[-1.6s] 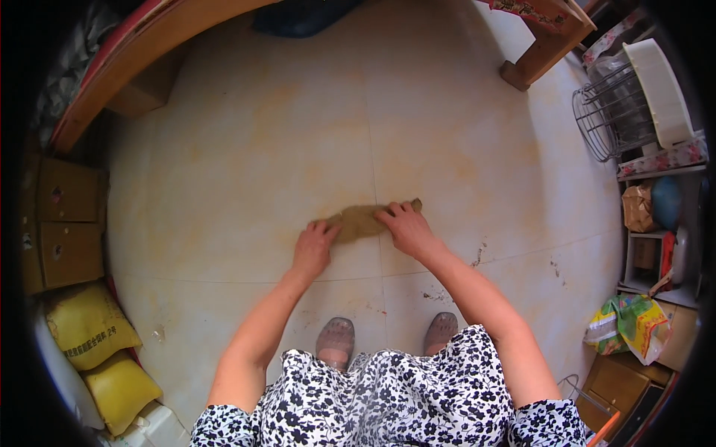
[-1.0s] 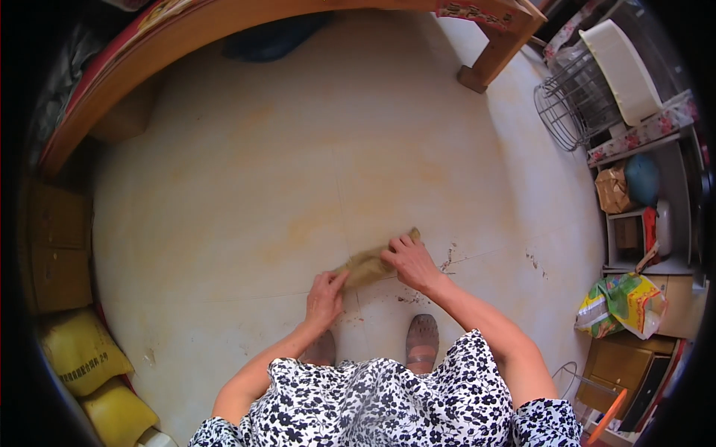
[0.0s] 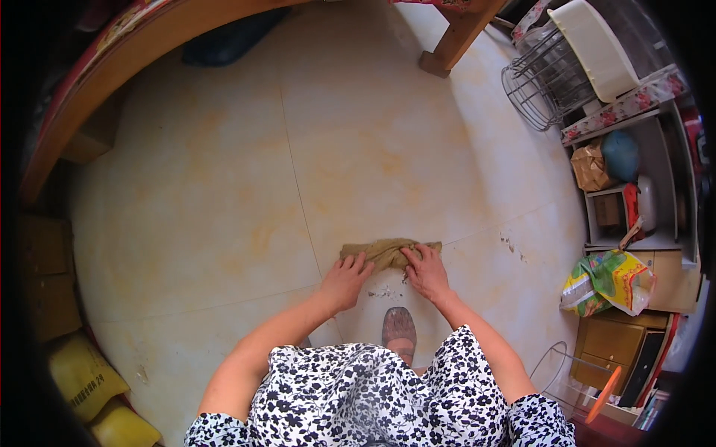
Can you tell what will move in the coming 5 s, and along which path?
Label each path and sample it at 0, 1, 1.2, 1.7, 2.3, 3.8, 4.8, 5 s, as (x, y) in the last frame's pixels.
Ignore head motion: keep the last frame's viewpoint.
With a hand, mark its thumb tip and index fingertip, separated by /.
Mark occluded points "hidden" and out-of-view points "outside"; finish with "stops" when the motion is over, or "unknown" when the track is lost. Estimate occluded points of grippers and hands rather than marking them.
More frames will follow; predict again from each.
olive-brown cleaning cloth: (389, 251) (364, 257) (376, 261) (383, 272) (383, 272) (362, 281) (402, 259) (404, 231)
left hand: (353, 286)/(370, 261) (328, 312)/(326, 295) (342, 321)/(338, 306) (359, 311)/(357, 309) (357, 289)/(353, 273) (327, 294)/(334, 279) (363, 277)/(370, 261) (360, 261)/(365, 242)
right hand: (410, 267)/(405, 248) (406, 253)/(400, 242) (399, 254)/(400, 251) (416, 338)/(404, 327) (407, 312)/(395, 297) (391, 269)/(374, 264) (420, 249)/(406, 236) (410, 233)/(392, 221)

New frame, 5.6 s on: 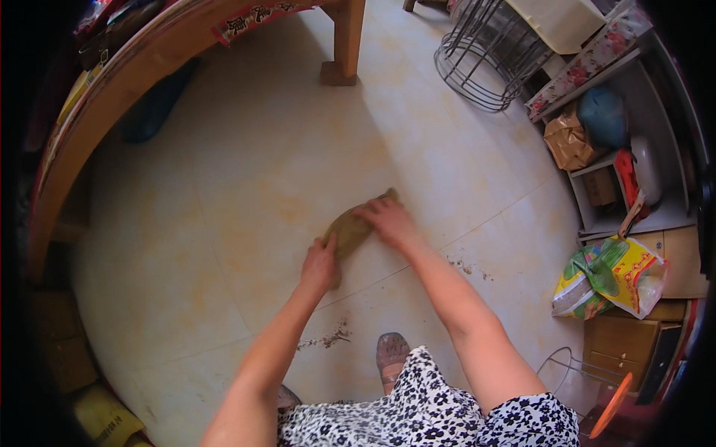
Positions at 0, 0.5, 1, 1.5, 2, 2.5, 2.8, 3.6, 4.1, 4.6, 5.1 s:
olive-brown cleaning cloth: (352, 228) (376, 289) (310, 257) (344, 315) (330, 243) (415, 256) (399, 306) (324, 316) (358, 288) (365, 308) (310, 342)
left hand: (332, 260)/(333, 235) (344, 309)/(361, 293) (283, 275)/(298, 259) (321, 334)/(334, 318) (339, 283)/(332, 255) (379, 280)/(397, 262) (366, 318)/(384, 309) (303, 329)/(316, 317) (322, 300)/(337, 285) (331, 317)/(346, 304) (280, 345)/(294, 331)
right hand: (381, 224)/(360, 213) (403, 293)/(389, 276) (348, 258)/(331, 247) (373, 309)/(356, 300) (354, 240)/(334, 230) (439, 267)/(432, 248) (421, 312)/(413, 297) (360, 307)/(343, 293) (396, 282)/(381, 268) (394, 301)/(379, 287) (352, 326)/(336, 314)

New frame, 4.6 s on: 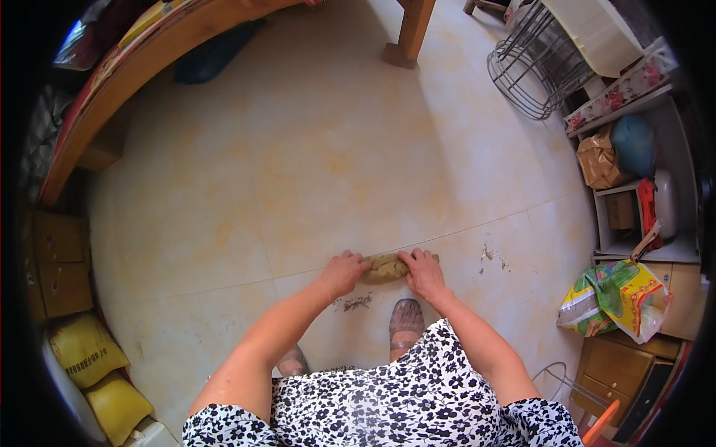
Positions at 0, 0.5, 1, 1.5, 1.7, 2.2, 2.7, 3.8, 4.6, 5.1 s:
olive-brown cleaning cloth: (385, 267) (331, 285) (279, 243) (300, 280) (319, 281) (412, 236) (398, 239) (399, 239) (399, 239) (396, 251)
left hand: (350, 275)/(366, 266) (295, 291)/(312, 280) (253, 252)/(266, 237) (279, 294)/(289, 279) (296, 297)/(306, 283) (351, 285)/(360, 266) (332, 293)/(337, 278) (396, 302)/(395, 295) (352, 268)/(354, 263) (365, 272)/(380, 249)
right hand: (411, 271)/(400, 255) (369, 285)/(356, 271) (319, 239)/(307, 228) (346, 271)/(326, 266) (360, 285)/(345, 270) (442, 245)/(435, 223) (420, 257)/(418, 236) (451, 332)/(455, 323) (420, 278)/(413, 261) (419, 263)/(408, 250)

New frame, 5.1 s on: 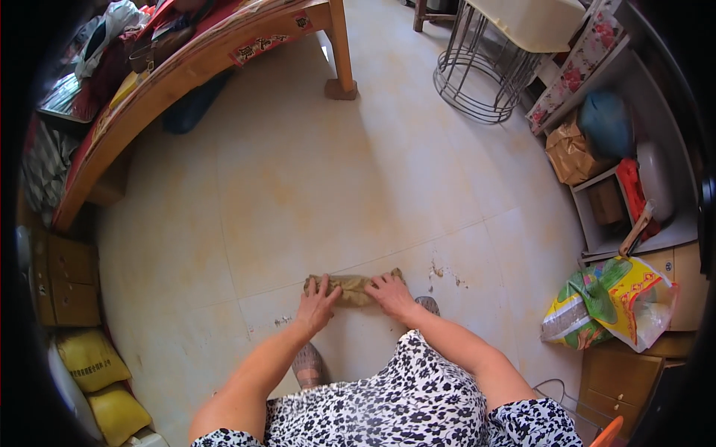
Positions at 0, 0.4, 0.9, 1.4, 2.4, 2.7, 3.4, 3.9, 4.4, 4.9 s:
olive-brown cleaning cloth: (352, 288) (396, 265) (395, 272) (350, 250) (401, 246) (401, 237) (439, 259) (400, 235) (424, 286) (421, 288)
left hand: (328, 311)/(339, 286) (357, 274)/(373, 264) (360, 280)/(376, 271) (313, 265)/(328, 254) (375, 271)/(381, 253) (380, 270)/(385, 248) (406, 270)/(421, 262) (366, 251)/(380, 243) (388, 301)/(403, 291) (377, 294)/(392, 285)
right hand: (382, 297)/(368, 285) (426, 264)/(412, 255) (421, 280)/(409, 268) (385, 258)/(371, 248) (430, 246)/(420, 236) (422, 249)/(409, 234) (462, 275)/(452, 259) (435, 248)/(421, 236) (450, 295)/(439, 283) (437, 248)/(440, 250)

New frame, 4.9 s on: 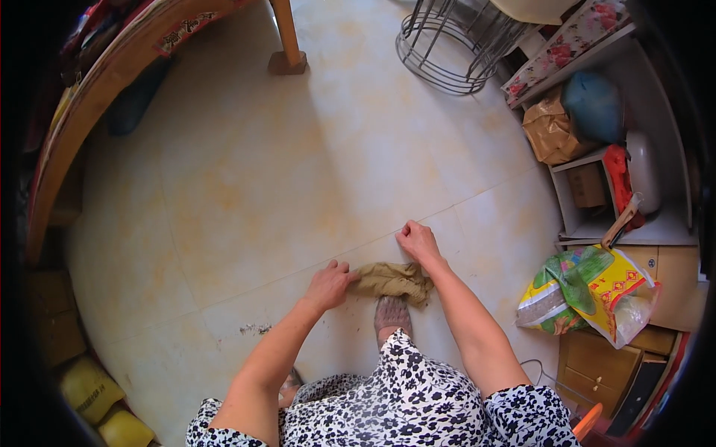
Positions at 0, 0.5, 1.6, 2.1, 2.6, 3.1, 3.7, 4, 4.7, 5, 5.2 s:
olive-brown cleaning cloth: (386, 279) (387, 279) (400, 250) (414, 261) (368, 255) (366, 277) stops
left hand: (340, 288)/(355, 277) (344, 284)/(357, 277) (366, 254)/(379, 243) (380, 268)/(388, 261) (326, 269)/(339, 257) (334, 286)/(347, 273) (270, 316)/(265, 310) (308, 404)/(311, 396) (335, 404)/(341, 398) (323, 346)/(328, 332) (310, 297)/(317, 278)
right hand: (401, 233)/(404, 233) (405, 230)/(410, 233) (431, 261)/(422, 251) (438, 276)/(434, 264) (401, 256)/(391, 246) (396, 277)/(379, 268) (374, 320)/(361, 301) (396, 380)/(392, 363) (382, 394)/(377, 388) (382, 341)/(375, 332) (387, 296)/(379, 275)

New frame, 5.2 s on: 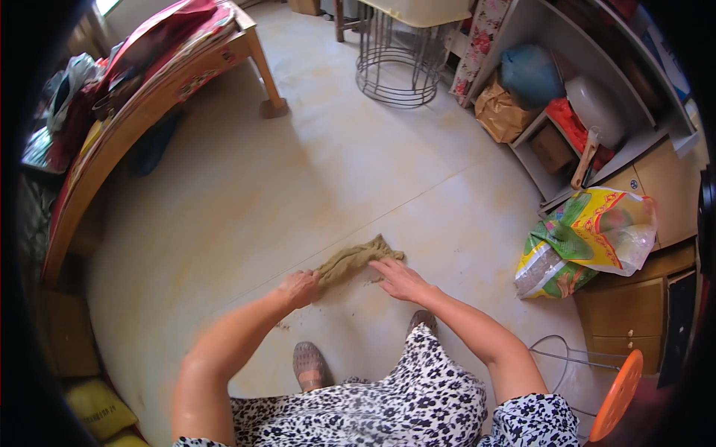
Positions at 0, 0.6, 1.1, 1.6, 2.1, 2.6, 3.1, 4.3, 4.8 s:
olive-brown cleaning cloth: (352, 260) (374, 290) (441, 239) (404, 290) (389, 237) (395, 296) (429, 236) (473, 267) (486, 275)
left hand: (314, 295)/(319, 278) (343, 309)/(357, 293) (403, 257)/(419, 245) (372, 295)/(385, 289) (351, 253)/(366, 244) (360, 308)/(375, 299) (389, 256)/(405, 241) (440, 296)/(454, 279) (445, 296)/(461, 287)
right hand: (382, 284)/(372, 266) (397, 294)/(384, 285) (465, 254)/(453, 243) (427, 302)/(416, 289) (413, 252)/(399, 240) (419, 302)/(403, 294) (446, 250)/(435, 238) (486, 286)/(484, 272) (501, 287)/(497, 275)

